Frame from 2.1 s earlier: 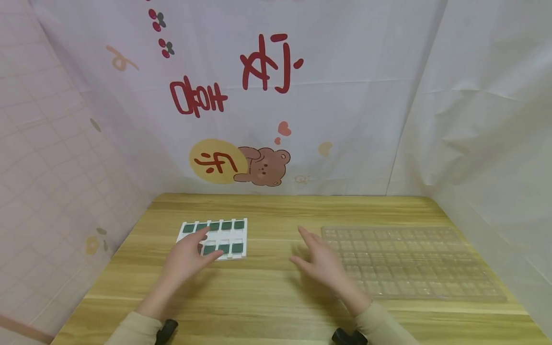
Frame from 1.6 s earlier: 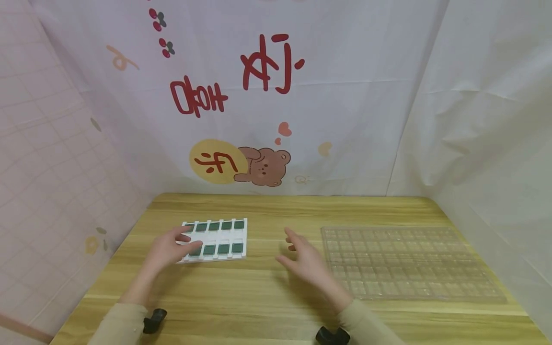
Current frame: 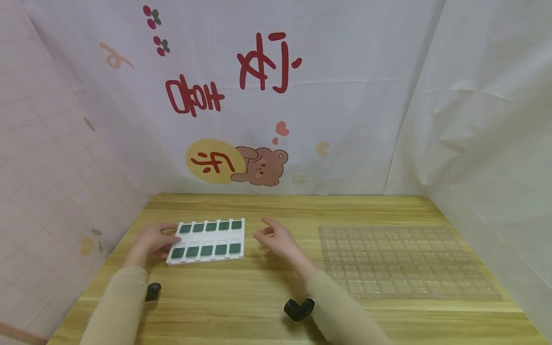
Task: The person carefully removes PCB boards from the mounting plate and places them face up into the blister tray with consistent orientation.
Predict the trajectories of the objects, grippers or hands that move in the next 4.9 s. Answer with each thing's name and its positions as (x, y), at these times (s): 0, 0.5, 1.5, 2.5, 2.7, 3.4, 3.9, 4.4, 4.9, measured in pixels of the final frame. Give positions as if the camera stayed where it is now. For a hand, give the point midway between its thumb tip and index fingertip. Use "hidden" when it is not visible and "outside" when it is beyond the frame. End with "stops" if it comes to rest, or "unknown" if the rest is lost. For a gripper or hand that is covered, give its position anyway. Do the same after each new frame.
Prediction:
white plastic mounting plate: (208, 240) (211, 241) (221, 246) (232, 250) (234, 251) (246, 250) (255, 251) (265, 251) (271, 251)
small green square PCB: (236, 224) (239, 226) (249, 231) (260, 235) (263, 236) (274, 236) (283, 237) (293, 237) (299, 238)
small green square PCB: (235, 248) (238, 250) (248, 256) (259, 262) (262, 263) (274, 262) (284, 263) (294, 264) (301, 265)
left hand: (175, 236) (178, 237) (188, 241) (197, 246) (200, 246) (212, 246) (221, 247) (230, 245) (237, 245)
right hand: (258, 227) (257, 228) (255, 235) (267, 248) (269, 248) (281, 247) (291, 247) (301, 248) (309, 247)

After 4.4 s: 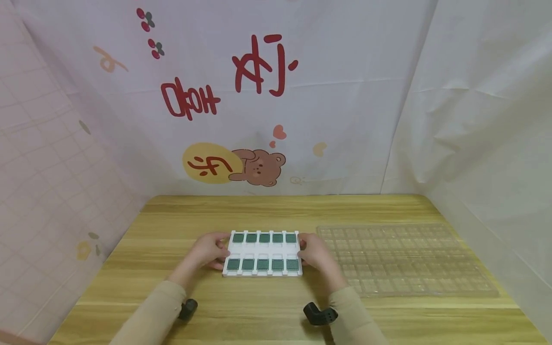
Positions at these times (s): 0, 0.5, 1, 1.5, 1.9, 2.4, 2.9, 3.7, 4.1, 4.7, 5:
white plastic mounting plate: (263, 252) (270, 252) (274, 253) stops
small green square PCB: (291, 238) (297, 239) (302, 239) stops
small green square PCB: (292, 265) (299, 266) (303, 266) stops
left hand: (229, 248) (236, 247) (240, 248) (242, 248) (242, 248) (242, 247) (242, 237) (250, 240) (251, 242) stops
right hand: (299, 248) (307, 248) (311, 248) (313, 248) (314, 250) (314, 245) (313, 232) (317, 232) (320, 232) stops

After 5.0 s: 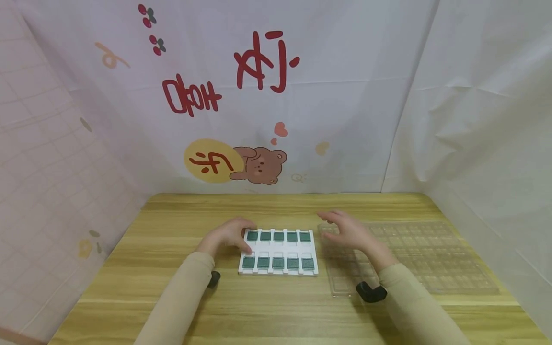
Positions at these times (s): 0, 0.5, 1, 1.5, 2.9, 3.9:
right hand: (322, 225) (319, 225) (313, 232) (306, 238) stops

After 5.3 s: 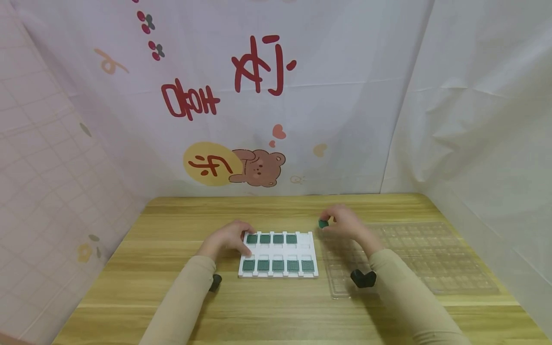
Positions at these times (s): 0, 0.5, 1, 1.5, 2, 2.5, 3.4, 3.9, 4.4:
small green square PCB: (323, 223) (325, 228) (326, 230) (326, 230) (326, 231) (325, 237) stops
right hand: (324, 227) (326, 231) (328, 233) (327, 233) (327, 233) (329, 229) (328, 238) (320, 244) (309, 262)

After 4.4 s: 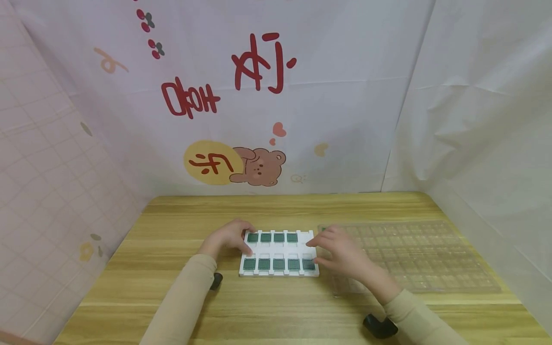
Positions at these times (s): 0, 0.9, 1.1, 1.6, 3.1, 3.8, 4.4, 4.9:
small green square PCB: (309, 265) (309, 265) (309, 265) (308, 264) (308, 263) (308, 263) (310, 259) (315, 252)
right hand: (312, 255) (309, 264) (310, 265) (308, 268) (309, 267) (308, 266) (310, 264) (316, 258)

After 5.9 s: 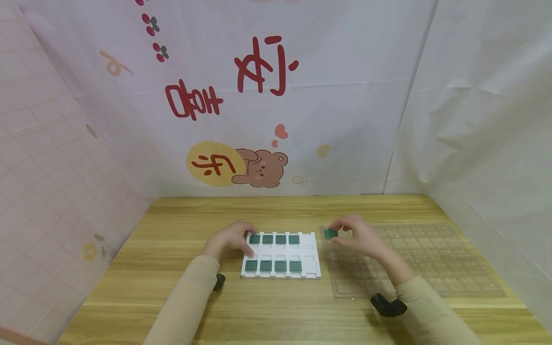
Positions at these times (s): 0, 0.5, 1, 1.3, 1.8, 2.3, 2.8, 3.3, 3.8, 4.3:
small green square PCB: (333, 233) (338, 226) (342, 225) (343, 225) (343, 225) (344, 228) (343, 231) stops
right hand: (333, 237) (338, 230) (342, 228) (343, 228) (344, 229) stops

